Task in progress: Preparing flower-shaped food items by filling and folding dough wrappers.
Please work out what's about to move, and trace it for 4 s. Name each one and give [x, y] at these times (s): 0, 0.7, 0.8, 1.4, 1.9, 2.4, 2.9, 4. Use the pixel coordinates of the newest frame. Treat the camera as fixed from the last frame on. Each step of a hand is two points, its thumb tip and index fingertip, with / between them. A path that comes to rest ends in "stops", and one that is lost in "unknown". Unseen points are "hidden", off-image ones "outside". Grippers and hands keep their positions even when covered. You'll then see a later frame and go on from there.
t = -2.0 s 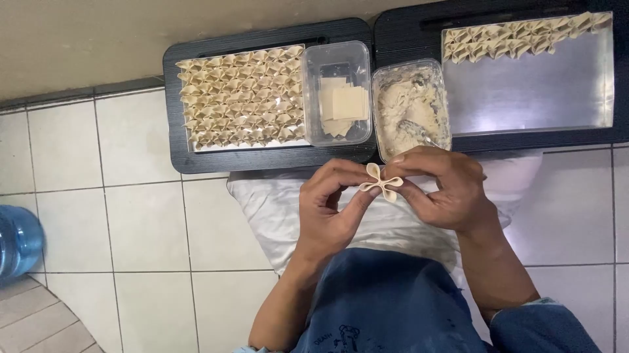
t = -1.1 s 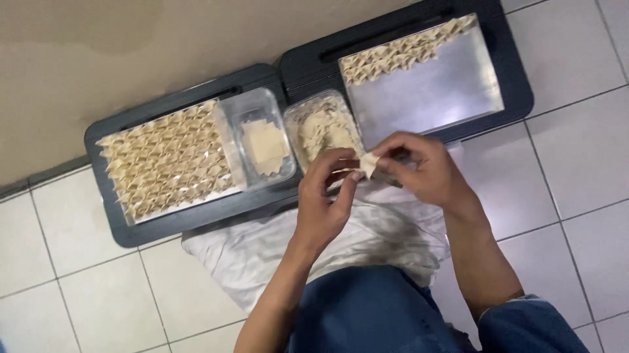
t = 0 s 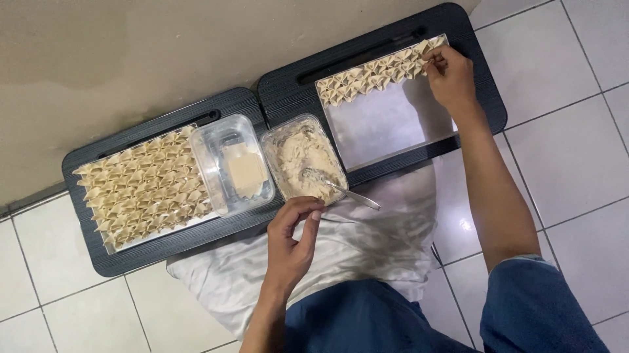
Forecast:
flower-shaped folded dumpling: [428, 64] [411, 67] stops
metal spreading utensil: [341, 189] [341, 189] [341, 189] [341, 189] [330, 181] [328, 181] [330, 180] [328, 167]
square dough wrapper: [247, 171] [247, 171] [247, 171] [247, 171] [247, 171] [247, 171] [245, 168] [245, 185]
left hand: [320, 215]/[324, 208] [271, 208]/[271, 199] [255, 201]/[253, 190] [259, 176]/[251, 152] [256, 173]/[248, 149] [255, 171]/[247, 148] [248, 160]/[249, 158] [243, 180]/[241, 160]
right hand: [427, 67]/[424, 59] [420, 78]/[425, 64] [401, 101]/[402, 89] [362, 201]/[362, 166] [370, 189]/[358, 170] [369, 187]/[357, 171] [369, 184]/[359, 168] [356, 151]/[358, 152]

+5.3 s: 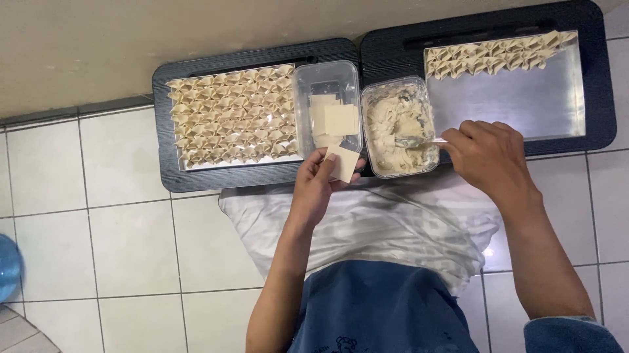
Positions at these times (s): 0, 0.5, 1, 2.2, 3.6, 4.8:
metal spreading utensil: [436, 142] [437, 140] [440, 140] [409, 159] stops
square dough wrapper: [342, 164] [343, 167] [359, 170] [358, 168] [349, 157] [356, 158]
left hand: [333, 157]/[343, 148] [334, 162]/[344, 153] [347, 167]/[360, 157] [339, 167]/[354, 153] [336, 168]/[358, 167] [338, 164]/[357, 175]
right hand: [443, 141]/[451, 137] [455, 139]/[462, 137] [462, 140]/[462, 137] [448, 161]/[426, 150] [465, 168]/[437, 154] [473, 177]/[438, 156]

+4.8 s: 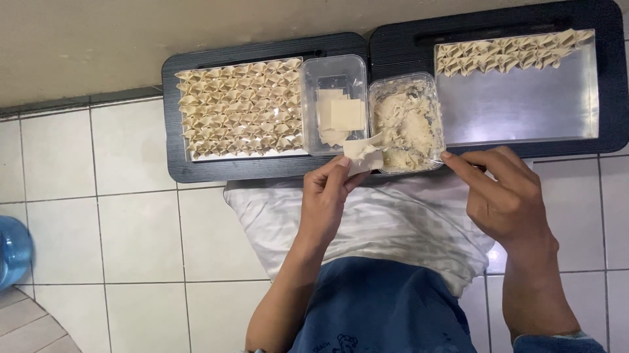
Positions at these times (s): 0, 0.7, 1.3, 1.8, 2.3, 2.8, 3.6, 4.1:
left hand: [345, 161]/[364, 172] [343, 158]/[357, 164] [341, 157]/[354, 171] [342, 162]/[356, 160] [348, 167]/[361, 159] [347, 163]/[362, 164] stops
right hand: [483, 178]/[447, 155] [471, 173]/[439, 155] [471, 173]/[436, 155] [477, 168]/[446, 150] [473, 170]/[452, 155] [473, 176]/[442, 151] [480, 175]/[449, 153] [471, 177]/[439, 157]

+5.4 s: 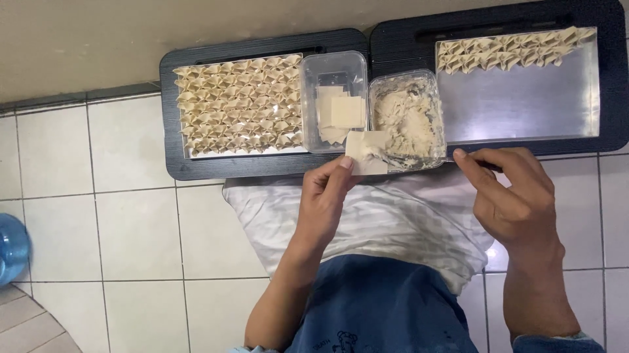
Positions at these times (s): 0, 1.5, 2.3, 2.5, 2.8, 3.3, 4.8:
left hand: [347, 163]/[369, 168] [352, 159]/[365, 157] [351, 160]/[374, 158] [352, 163]/[375, 160] [353, 164]/[374, 164] [350, 161]/[371, 162] [356, 170]/[362, 187]

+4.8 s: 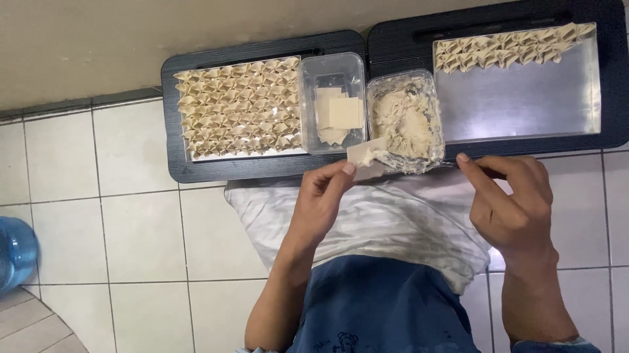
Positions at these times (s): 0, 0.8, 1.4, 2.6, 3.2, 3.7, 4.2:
metal spreading utensil: [431, 164] [434, 167] [439, 134] [442, 129] [424, 127] [430, 126] [439, 127]
square dough wrapper: [369, 159] [358, 153] [342, 154] [357, 157] stops
left hand: [352, 170]/[359, 187] [333, 152]/[357, 151] [324, 153]/[340, 160] [342, 154]/[355, 167] stops
right hand: [487, 176]/[461, 159] [491, 177]/[466, 160] [477, 153]/[460, 140] [458, 131]/[455, 126] [444, 133]/[445, 137] [446, 130]/[445, 138] [460, 132]/[451, 125]

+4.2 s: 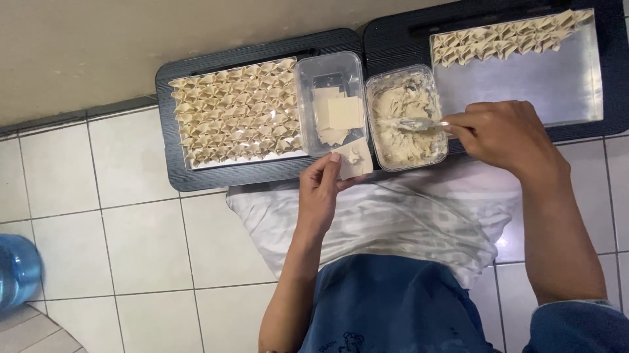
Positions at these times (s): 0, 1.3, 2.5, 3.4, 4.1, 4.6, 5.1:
metal spreading utensil: [436, 124] [427, 155] [427, 150] [426, 155] [430, 159] [426, 157] [432, 158]
square dough wrapper: [353, 159] [365, 158] stops
left hand: [336, 156]/[353, 165] [346, 155]/[364, 167] [344, 165]/[361, 152] [346, 168]/[372, 159] [353, 177]/[366, 158] [344, 169]/[366, 160] [348, 170]/[368, 162]
right hand: [457, 128]/[448, 121] [477, 158]/[449, 153] [494, 160]/[456, 153] [493, 174]/[456, 157] [499, 164]/[461, 152] [496, 160]/[452, 150] [494, 167]/[464, 159]

